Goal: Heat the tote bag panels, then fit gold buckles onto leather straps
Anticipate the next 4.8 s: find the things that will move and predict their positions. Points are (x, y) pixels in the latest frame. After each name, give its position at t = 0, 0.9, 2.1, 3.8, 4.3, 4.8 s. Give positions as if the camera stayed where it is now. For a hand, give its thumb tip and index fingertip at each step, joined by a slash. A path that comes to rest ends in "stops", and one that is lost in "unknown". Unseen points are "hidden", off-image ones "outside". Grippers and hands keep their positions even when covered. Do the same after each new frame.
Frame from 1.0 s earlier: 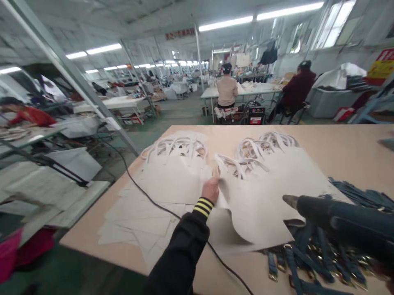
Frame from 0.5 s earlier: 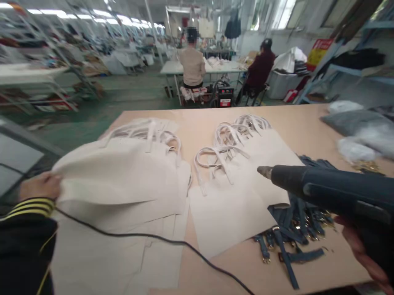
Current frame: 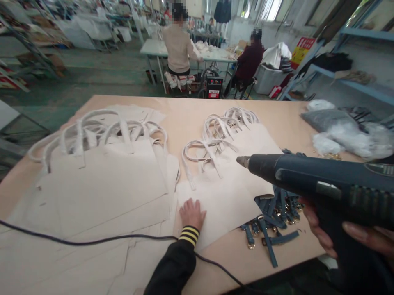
dark blue heat gun: hidden (239, 194) (317, 271) (266, 163) (299, 165) (364, 169)
cream tote panel with handle: (219, 205) (231, 218) (276, 247) (218, 214) (162, 197) (88, 174)
left hand: (200, 206)/(195, 199) (227, 255)/(227, 240) (212, 263)/(211, 259) (182, 212)/(185, 204) unknown

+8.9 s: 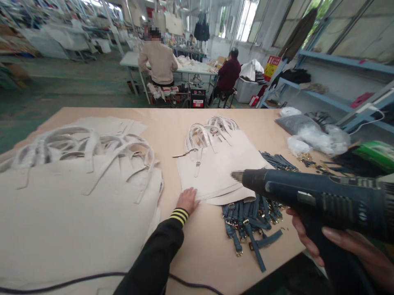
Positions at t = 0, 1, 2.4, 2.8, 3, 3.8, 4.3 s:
dark blue heat gun: (317, 197) (336, 223) (225, 173) (244, 161) (224, 174) (310, 202) (248, 265)
cream tote panel with gold clasp: (212, 174) (216, 214) (212, 223) (224, 221) stops
left hand: (195, 196)/(193, 191) (204, 183)/(201, 182) (192, 245)/(191, 238) (191, 247)/(190, 240) (192, 249)/(190, 242) (190, 273)/(190, 275) (165, 274)/(168, 269)
right hand: (320, 228)/(295, 212) (351, 259)/(313, 239) (223, 191)/(226, 194) (240, 179)/(244, 181) (226, 190)/(225, 194) (312, 234)/(300, 226) outside

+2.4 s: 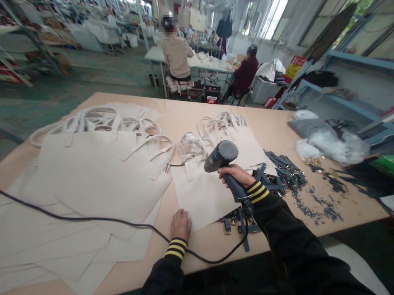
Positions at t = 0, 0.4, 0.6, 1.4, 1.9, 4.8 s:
dark blue heat gun: (222, 157) (240, 148) (220, 156) (289, 184) (227, 226) (202, 176)
cream tote panel with gold clasp: (204, 194) (87, 175) stops
left hand: (187, 219)/(187, 214) (186, 221)/(186, 215) (186, 222)/(186, 217) (182, 239)/(182, 240) (161, 233)/(165, 231) (206, 252)/(204, 239)
right hand: (218, 171)/(220, 174) (234, 163)/(237, 166) (219, 169)/(219, 173) (285, 209)/(279, 205) (235, 258)/(229, 253) (201, 195)/(202, 195)

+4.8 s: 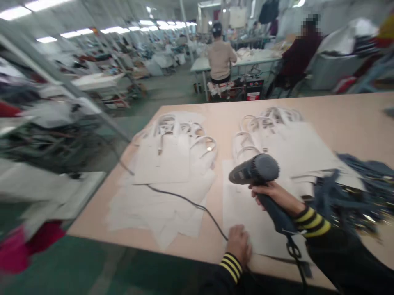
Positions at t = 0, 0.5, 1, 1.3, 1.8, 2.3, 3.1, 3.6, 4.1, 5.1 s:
dark blue heat gun: (255, 171) (303, 172) (378, 173) (352, 170) (285, 268) (296, 290) outside outside (381, 179) (259, 182)
cream tote panel with handle: (262, 221) (280, 230) (286, 235) (289, 238) (265, 231) (266, 234) (293, 223) (214, 169) (181, 146) (181, 146)
left hand: (255, 248)/(253, 236) (239, 237)/(230, 221) unknown

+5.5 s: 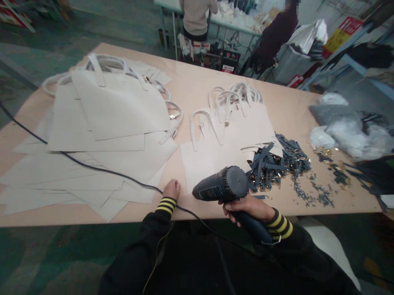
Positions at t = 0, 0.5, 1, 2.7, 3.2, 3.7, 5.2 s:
dark blue heat gun: (223, 185) (219, 128) (239, 112) (370, 192) (326, 174) (293, 160) (229, 134)
cream tote panel with handle: (211, 161) (203, 161) (208, 157) (120, 106) stops
cream tote panel with gold clasp: hidden hidden hidden (228, 117) (227, 116) hidden (202, 169)
left hand: (178, 183)/(177, 184) (188, 176)/(179, 172) (188, 172)/(187, 172) unknown
right hand: (226, 208)/(223, 206) (215, 142)/(213, 146) (233, 125)/(233, 129) (349, 211)/(306, 194) unknown

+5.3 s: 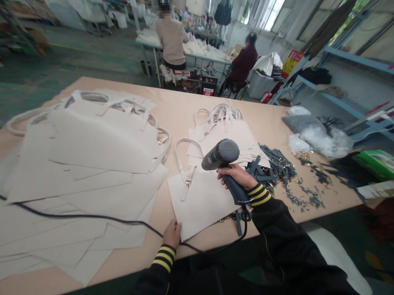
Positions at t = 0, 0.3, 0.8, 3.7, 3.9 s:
dark blue heat gun: (221, 155) (234, 143) (254, 207) (250, 180) (220, 174)
cream tote panel with gold clasp: (200, 198) (205, 195) (86, 126) stops
cream tote panel with gold clasp: (212, 138) (212, 138) (212, 138) (199, 199) (198, 209)
left hand: (179, 223)/(179, 226) (178, 217)/(177, 221) (167, 244)/(169, 245) (196, 219)/(197, 217) (198, 238)/(199, 232)
right hand: (219, 170)/(220, 172) (229, 157)/(231, 162) (261, 237)/(254, 233) (247, 198)/(235, 194) (221, 197)/(212, 194)

